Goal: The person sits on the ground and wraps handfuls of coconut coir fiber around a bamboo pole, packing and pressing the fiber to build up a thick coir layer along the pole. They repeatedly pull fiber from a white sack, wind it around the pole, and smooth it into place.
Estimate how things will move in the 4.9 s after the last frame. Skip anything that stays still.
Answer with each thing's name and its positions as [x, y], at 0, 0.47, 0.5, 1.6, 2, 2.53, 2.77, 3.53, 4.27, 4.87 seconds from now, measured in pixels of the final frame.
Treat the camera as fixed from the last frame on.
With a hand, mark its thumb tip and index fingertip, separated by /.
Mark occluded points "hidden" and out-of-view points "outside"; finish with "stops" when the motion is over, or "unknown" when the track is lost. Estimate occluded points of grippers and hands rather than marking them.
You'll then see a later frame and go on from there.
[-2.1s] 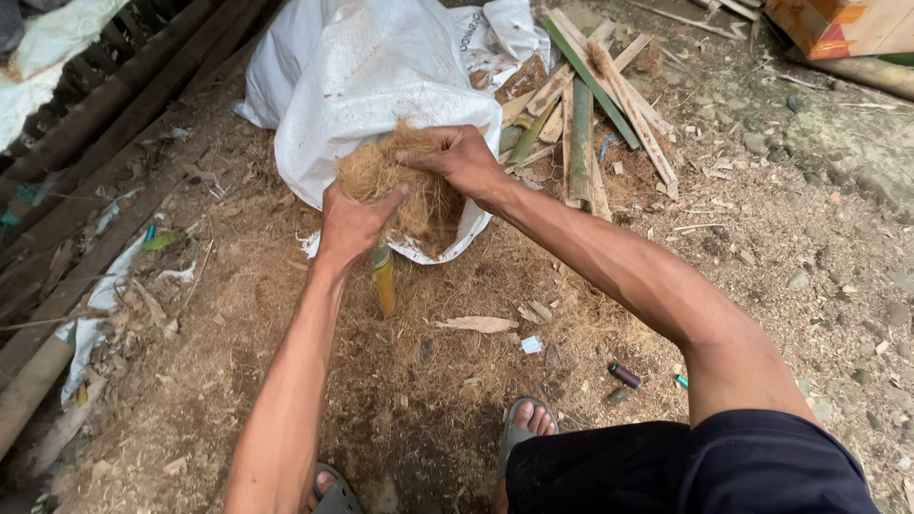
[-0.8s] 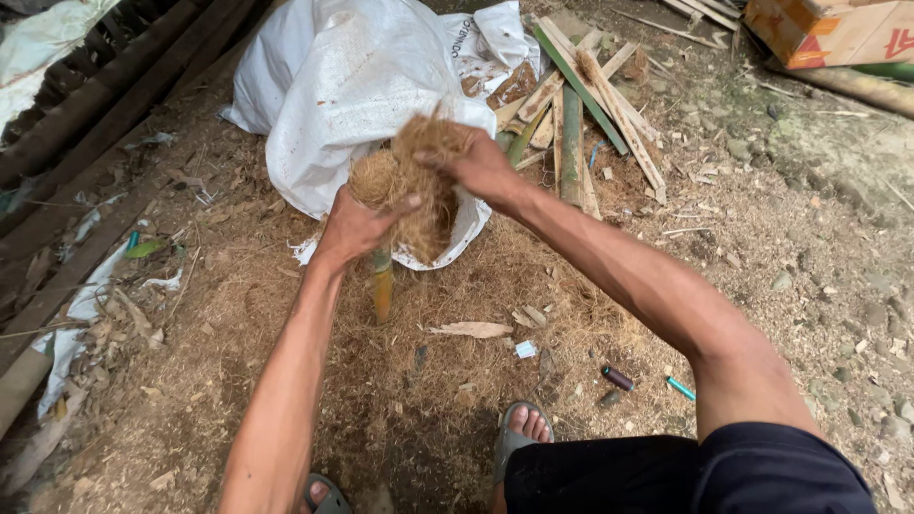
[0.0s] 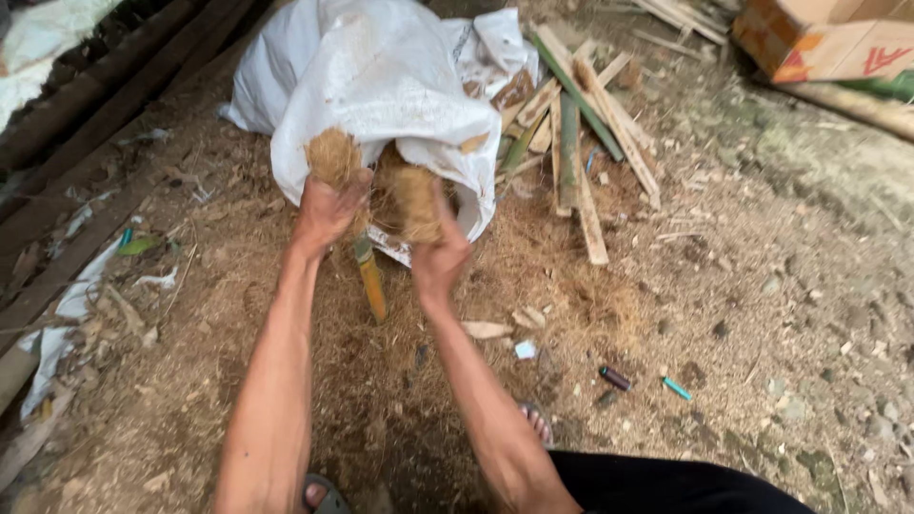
coir-wrapped bamboo pole: [356, 226] [330, 244] [329, 247] [361, 239] [356, 246] [347, 257] [344, 257] [359, 242] [338, 282] [353, 272]
handful of coir fiber: [411, 203] [340, 268] [336, 269] [369, 263] [380, 261] [377, 246] [379, 247] hidden hidden hidden
dark thread spool with teal core: [614, 377] [614, 377] [614, 377] [614, 377] [614, 377] [614, 377] [614, 377] [614, 377] [614, 377] [627, 431]
left hand: [378, 155]/[378, 159] [350, 185]/[364, 202] [347, 188]/[362, 200] [381, 219]/[311, 195] [373, 224]/[349, 200] [364, 218]/[350, 210] [359, 219]/[342, 222] [389, 217]/[375, 207] [335, 183]/[343, 194] [354, 208]/[361, 209]
right hand: [425, 192]/[431, 155] [336, 270]/[347, 223] [337, 268]/[344, 226] [356, 239]/[360, 222] [354, 266]/[373, 234] [381, 253]/[403, 199] [352, 256]/[351, 222] [325, 301]/[352, 266] [417, 413]/[418, 414] [604, 432]/[619, 422]

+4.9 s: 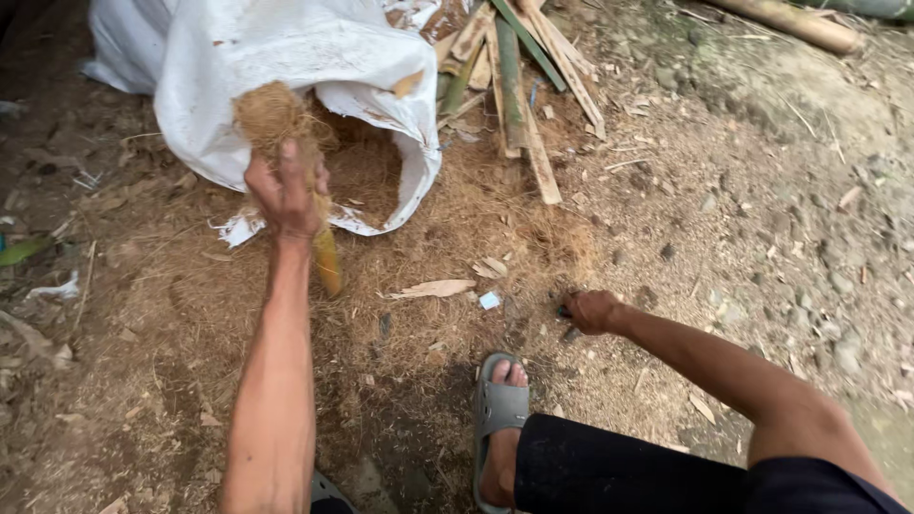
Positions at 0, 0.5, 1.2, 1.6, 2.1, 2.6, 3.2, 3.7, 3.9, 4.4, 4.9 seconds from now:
coir-wrapped bamboo pole: [303, 197] [314, 185] [320, 187] [316, 179] [402, 188] [337, 179] [397, 190] [395, 196] [392, 186] [332, 178] [415, 210]
dark thread spool with teal core: [567, 307] [427, 116] [338, 87] [351, 11] [273, 58] [455, 92] [351, 128] [378, 96] [374, 91] [441, 185] hidden
left hand: [291, 132]/[298, 137] [307, 125]/[326, 128] [332, 120]/[333, 118] [326, 114]/[335, 135] [421, 167]/[415, 188] [351, 132]/[361, 127] [418, 181]/[416, 177] [414, 190]/[410, 156] [420, 181]/[409, 157] [360, 132]/[360, 129] [452, 221]/[447, 187]
right hand: [551, 316]/[562, 307] [434, 107]/[413, 138] [344, 116]/[338, 94] [338, 4]/[334, 4] [278, 96]/[290, 75] [408, 115]/[422, 117] [358, 171]/[375, 150] [353, 144]/[378, 128] [349, 136]/[373, 122] [422, 214]/[429, 209] [329, 143]/[359, 144]

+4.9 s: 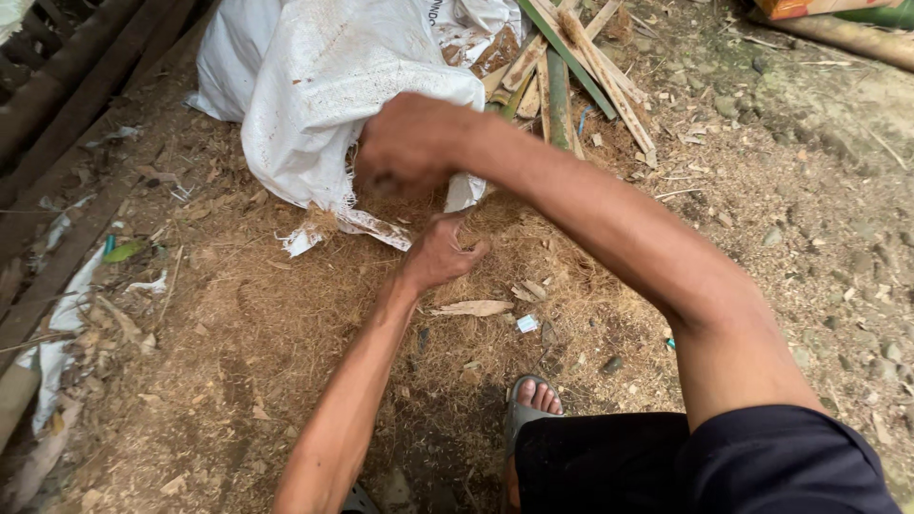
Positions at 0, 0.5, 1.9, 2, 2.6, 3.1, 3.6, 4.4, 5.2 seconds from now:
coir-wrapped bamboo pole: [457, 233] [376, 204] [484, 259] [495, 264] [388, 211] [460, 240] [386, 210] [415, 250] [404, 203]
dark thread spool with teal core: hidden hidden [376, 176] [385, 161] [488, 137] [352, 219] [466, 118] hidden hidden
left hand: [489, 243]/[487, 213] [400, 176]/[402, 181] [497, 281]/[514, 249] [499, 284]/[512, 246] [418, 199]/[418, 192] [472, 252]/[475, 237] [409, 195]/[407, 188] [443, 242]/[428, 203] [431, 197]/[428, 187]
right hand: [388, 176]/[412, 178] [464, 206]/[476, 201] [394, 209]/[401, 194] [391, 195]/[404, 175] [469, 172]/[464, 173] [387, 243]/[371, 228] [439, 152]/[453, 145] [396, 226]/[396, 213] [450, 202]/[450, 203]

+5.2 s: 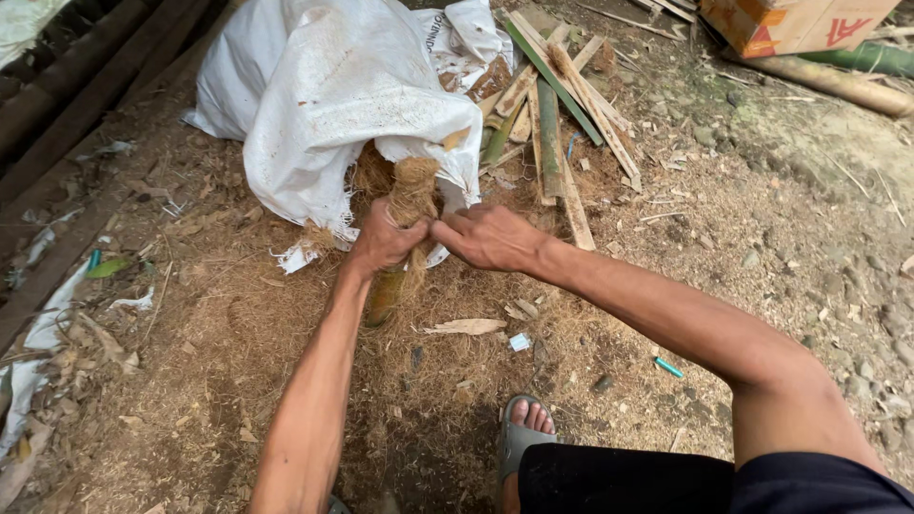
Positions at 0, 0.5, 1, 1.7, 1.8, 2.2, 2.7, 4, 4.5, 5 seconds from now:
coir-wrapped bamboo pole: [400, 228] [426, 218] [396, 246] [386, 225] [392, 226] [448, 284] [393, 235] [429, 255] [392, 228] [393, 227]
dark thread spool with teal core: hidden hidden [359, 196] hidden hidden hidden [433, 195] [387, 151] [436, 218] [427, 223]
left hand: [427, 223]/[423, 213] [446, 251]/[415, 210] [433, 252]/[373, 193] [418, 222]/[409, 220] [429, 226]/[418, 224] [472, 281]/[465, 272] [430, 241]/[424, 228] [461, 269]/[447, 261] [426, 249]/[419, 216] [420, 252]/[413, 236]
right hand: [445, 229]/[446, 230] [384, 281]/[383, 271] [355, 243]/[356, 232] [434, 271]/[434, 265] [418, 275]/[424, 274] [390, 277]/[405, 269] [423, 220]/[424, 231] [367, 171]/[378, 176] [407, 239]/[414, 217] [400, 237]/[407, 232]

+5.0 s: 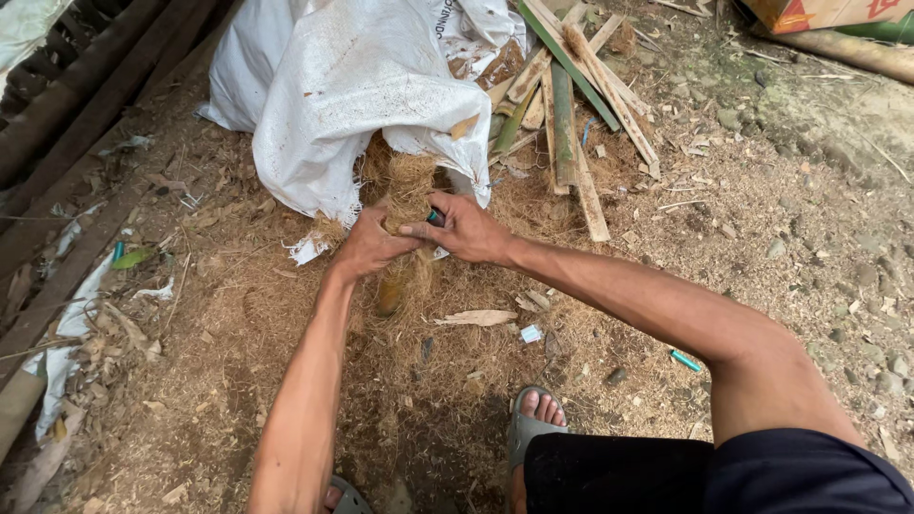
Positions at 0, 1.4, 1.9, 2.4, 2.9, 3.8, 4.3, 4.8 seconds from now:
coir-wrapped bamboo pole: [403, 221] [391, 214] [432, 225] [485, 295] [472, 325] [383, 222] [440, 227] [430, 250]
dark thread spool with teal core: [436, 217] hidden hidden hidden hidden hidden hidden [404, 219]
left hand: [429, 246]/[423, 230] [423, 226]/[386, 210] [449, 259]/[425, 221] [493, 332]/[488, 293] [481, 347]/[476, 334] [425, 248]/[379, 222] [432, 263]/[385, 219] [455, 288]/[443, 250]
right hand: [409, 231]/[417, 226] [449, 243]/[441, 235] [409, 278]/[432, 285] [393, 290]/[413, 282] [365, 304]/[381, 294] [398, 260]/[401, 271] [388, 286]/[384, 283] [407, 256]/[408, 247]

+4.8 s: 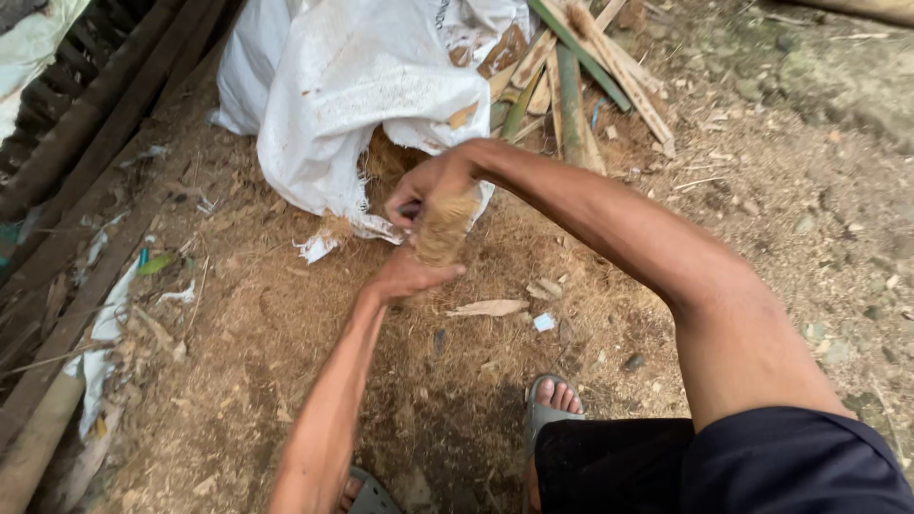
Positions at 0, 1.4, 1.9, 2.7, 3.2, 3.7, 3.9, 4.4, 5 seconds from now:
coir-wrapped bamboo pole: [438, 240] [395, 213] [502, 313] [382, 217] [400, 214] [478, 310] [448, 286] [400, 224] [423, 181]
dark thread spool with teal core: [410, 210] hidden hidden [467, 224] [432, 234] [394, 243] [379, 247] [437, 223] [456, 168]
left hand: [464, 276]/[452, 240] [434, 227]/[395, 217] [500, 325]/[494, 314] [416, 229]/[400, 208] [435, 233]/[423, 223] [469, 321]/[466, 290] [460, 309]/[455, 276] [439, 250]/[429, 228] [411, 237]/[411, 201]
right hand: [414, 246]/[415, 237] [468, 303]/[494, 307] [412, 319]/[416, 305] [447, 228]/[465, 235] [417, 287]/[437, 298] [402, 320]/[403, 294] [396, 278]/[405, 257] [427, 229]/[430, 233] [422, 180]/[415, 166]

